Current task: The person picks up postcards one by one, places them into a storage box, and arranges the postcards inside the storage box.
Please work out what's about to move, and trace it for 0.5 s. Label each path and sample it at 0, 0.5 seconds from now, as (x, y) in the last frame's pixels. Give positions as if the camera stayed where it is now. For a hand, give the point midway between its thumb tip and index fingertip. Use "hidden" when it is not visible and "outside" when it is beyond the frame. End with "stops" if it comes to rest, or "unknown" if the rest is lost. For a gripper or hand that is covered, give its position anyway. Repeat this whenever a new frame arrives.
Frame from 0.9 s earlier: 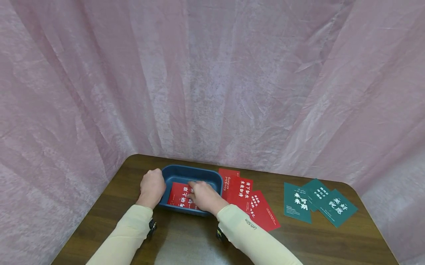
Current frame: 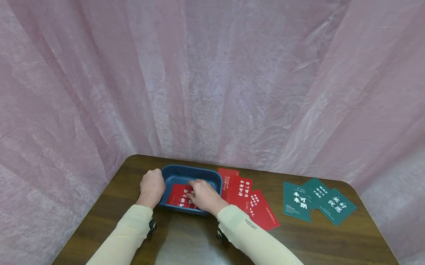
right hand: (185, 190) (194, 183)

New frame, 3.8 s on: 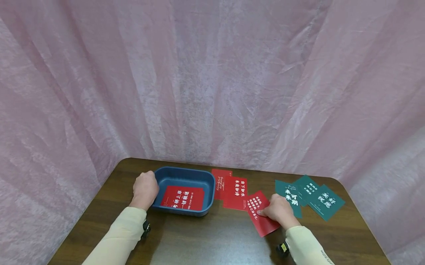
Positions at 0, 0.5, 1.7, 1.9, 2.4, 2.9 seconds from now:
red postcard with four lines of text: (262, 213) (265, 212) (270, 201) (268, 196) (257, 187) (239, 176)
right hand: (263, 209) (267, 206) (274, 192) (272, 186) (259, 176) (241, 165)

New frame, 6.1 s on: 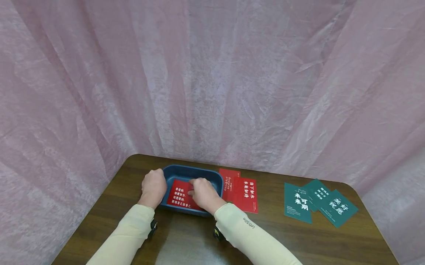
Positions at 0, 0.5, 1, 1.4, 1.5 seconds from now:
right hand: (186, 187) (186, 189) (186, 188) (193, 182) (195, 180)

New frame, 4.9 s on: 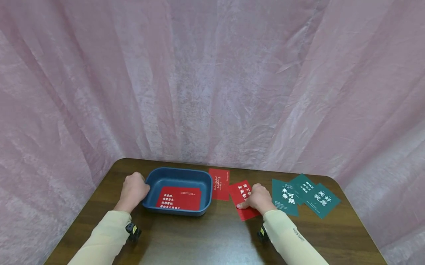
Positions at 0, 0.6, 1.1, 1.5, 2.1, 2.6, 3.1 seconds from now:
red postcard with two bold lines of text: (245, 201) (246, 201) (247, 201) (248, 199) (248, 191) (243, 176) (226, 165)
right hand: (245, 198) (246, 200) (247, 200) (249, 198) (250, 181) (245, 167) (228, 158)

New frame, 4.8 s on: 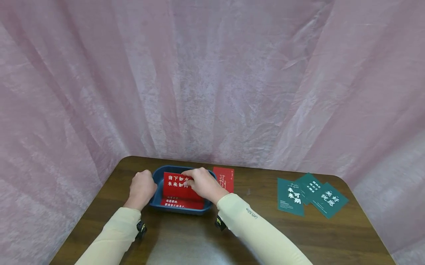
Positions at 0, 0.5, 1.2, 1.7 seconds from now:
red postcard with two bold lines of text: (183, 187) (182, 194) stops
right hand: (181, 179) (179, 186) stops

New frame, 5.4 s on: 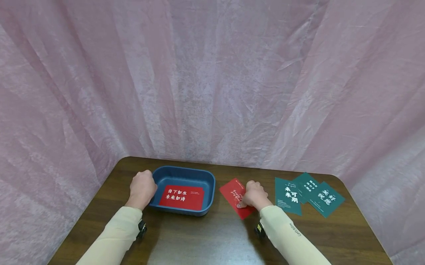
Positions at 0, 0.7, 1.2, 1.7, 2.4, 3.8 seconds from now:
red postcard with cursive script: (238, 198) (239, 198) (240, 194) (241, 194) (242, 188) (219, 165)
right hand: (241, 197) (242, 197) (242, 192) (244, 187) (244, 176) (224, 158)

